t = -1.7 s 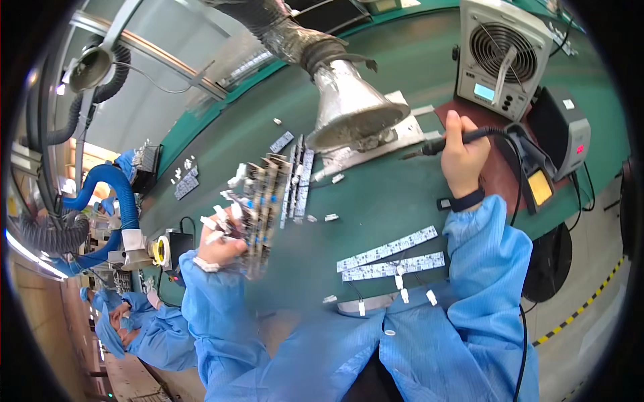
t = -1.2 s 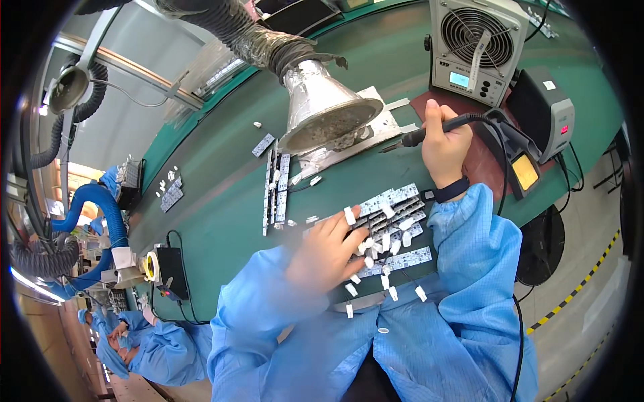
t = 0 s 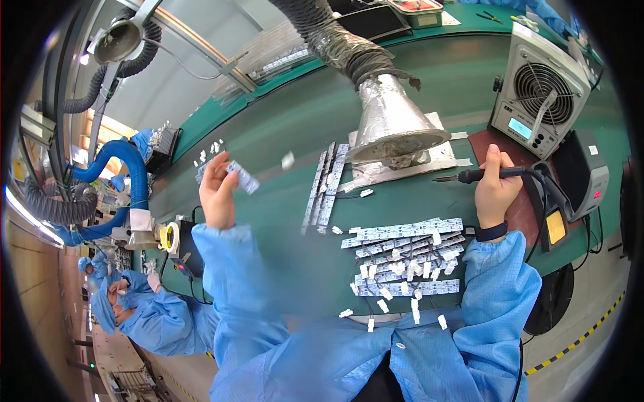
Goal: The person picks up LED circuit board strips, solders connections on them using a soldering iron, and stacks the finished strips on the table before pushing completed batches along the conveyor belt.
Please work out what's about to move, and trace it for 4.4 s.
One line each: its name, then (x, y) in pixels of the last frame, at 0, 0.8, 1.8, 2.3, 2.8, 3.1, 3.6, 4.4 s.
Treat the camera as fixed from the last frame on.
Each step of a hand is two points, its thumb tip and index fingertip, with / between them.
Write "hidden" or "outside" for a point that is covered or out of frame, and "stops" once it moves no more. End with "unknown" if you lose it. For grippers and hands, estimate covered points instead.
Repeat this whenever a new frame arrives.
black soldering iron: (485, 175) (487, 177) (450, 200) (449, 199) (448, 198) (448, 198) (485, 188) (477, 183)
short LED circuit board: (243, 177) (336, 225) (391, 196) hidden hidden hidden (371, 189) (310, 171)
left hand: (233, 173)/(226, 154) (338, 241)/(339, 216) (393, 210)/(396, 193) unknown
right hand: (493, 145)/(487, 171) (495, 146)/(487, 170) (446, 175)/(456, 198) (446, 175)/(452, 197) (445, 174)/(450, 196) (442, 174)/(455, 197) (494, 161)/(486, 183) (483, 154)/(476, 179)

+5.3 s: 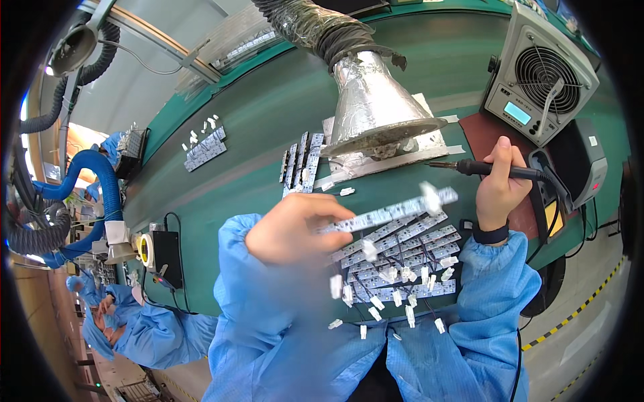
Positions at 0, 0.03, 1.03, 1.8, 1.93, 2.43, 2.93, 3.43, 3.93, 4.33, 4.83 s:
black soldering iron: (488, 169) (489, 169) (443, 227) (441, 227) (440, 227) (477, 204) (471, 197) (470, 198) (495, 180) (489, 177) (489, 176)
long LED strip with connectors: (390, 212) (393, 204) hidden hidden (390, 187) stops
right hand: (502, 137)/(488, 163) (505, 137)/(490, 163) (451, 204)/(451, 220) (445, 202)/(446, 219) (444, 202)/(445, 219) (490, 176)/(477, 193) (475, 167)/(465, 165) (473, 167)/(464, 164) (506, 147)/(494, 173) (495, 144)/(487, 171) (495, 143)/(488, 172)

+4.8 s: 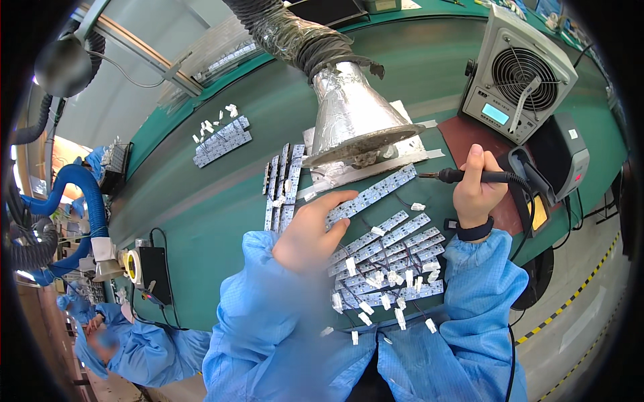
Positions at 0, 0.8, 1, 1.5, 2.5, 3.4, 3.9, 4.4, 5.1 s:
black soldering iron: (470, 177) (483, 172) (478, 172) (471, 171) (471, 175) (473, 176) (478, 176) (471, 176) (466, 169)
long LED strip with connectors: (371, 194) (342, 209) (269, 230) (259, 187) hidden hidden hidden hidden hidden
small bunch of wired LED strips: (284, 188) (284, 188) (284, 188) (284, 188) (222, 201) (192, 143) stops
bunch of LED strips with white plugs: (222, 142) (222, 142) (222, 142) (222, 142) (222, 142) (255, 114) (267, 80) (244, 84) (276, 158)
left hand: (346, 221)/(353, 195) (305, 244)/(307, 217) (239, 264)/(241, 237) (258, 214)/(253, 194) (232, 220)/(210, 204) (247, 130)/(230, 130) (283, 98)/(254, 89) (244, 105)/(243, 105) (270, 162)/(255, 146)
right hand: (474, 145)/(468, 173) (498, 143)/(483, 163) (492, 142)/(477, 163) (481, 141)/(470, 163) (483, 143)/(471, 168) (486, 145)/(473, 169) (489, 145)/(477, 171) (483, 145)/(472, 172) (476, 138)/(465, 166)

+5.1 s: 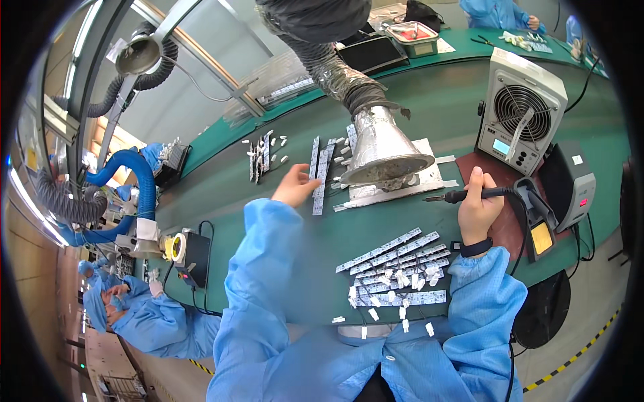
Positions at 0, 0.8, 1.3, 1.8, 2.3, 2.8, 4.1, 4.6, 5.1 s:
black soldering iron: (471, 194) (473, 195) (478, 192) (482, 191) (484, 193) (480, 196) (484, 196) (424, 240) (418, 240)
bunch of LED strips with white plugs: (323, 171) (327, 160) (333, 152) (337, 149) (368, 124) (314, 139) (394, 256) stops
left hand: (318, 181)/(307, 167) (325, 170)/(314, 157) (331, 164)/(321, 151) (340, 173)/(330, 154) (378, 139)/(360, 125) (321, 153)/(309, 134) (363, 245)/(366, 231) (372, 239)/(370, 221) (370, 239)/(369, 222)
right hand: (478, 167)/(471, 192) (480, 167)/(474, 191) (483, 165)/(477, 189) (485, 164)/(480, 188) (489, 167)/(484, 190) (487, 168)/(480, 190) (496, 168)/(487, 191) (432, 218)/(437, 236) unknown

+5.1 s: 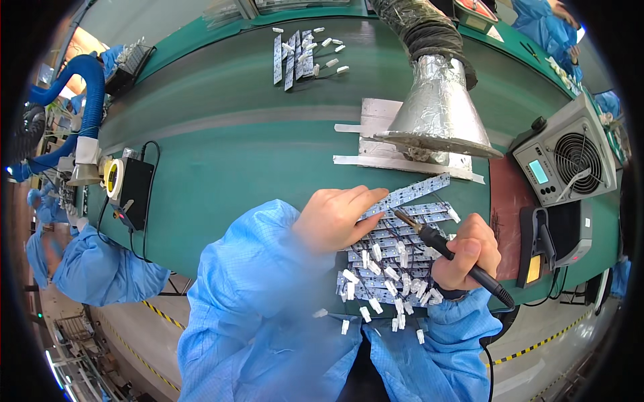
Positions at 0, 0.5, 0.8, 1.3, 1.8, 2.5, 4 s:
black soldering iron: (459, 254) (452, 252) (447, 251) (481, 231) (477, 230) (477, 228) (499, 216)

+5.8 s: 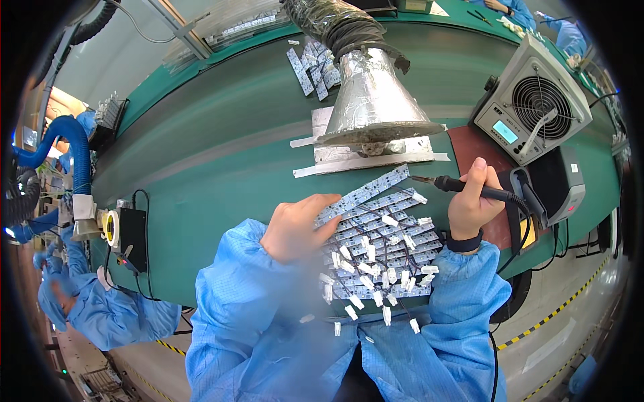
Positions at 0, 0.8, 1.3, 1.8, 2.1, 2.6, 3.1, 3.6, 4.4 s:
black soldering iron: (467, 187) (465, 186) (464, 186) (483, 185) (487, 181) (482, 181) (482, 181) (481, 181) (472, 179)
long LED strip with connectors: (362, 194) (363, 194) (363, 193) (363, 193) (364, 198) (369, 219) (371, 226) (371, 233) (254, 190)
left hand: (338, 220)/(336, 199) (337, 221)/(335, 200) (338, 221)/(336, 200) (337, 220)/(335, 199) (334, 217)/(331, 198) (324, 230)/(329, 210) (317, 239)/(323, 214) (320, 243)/(323, 217) (229, 218)/(231, 209)

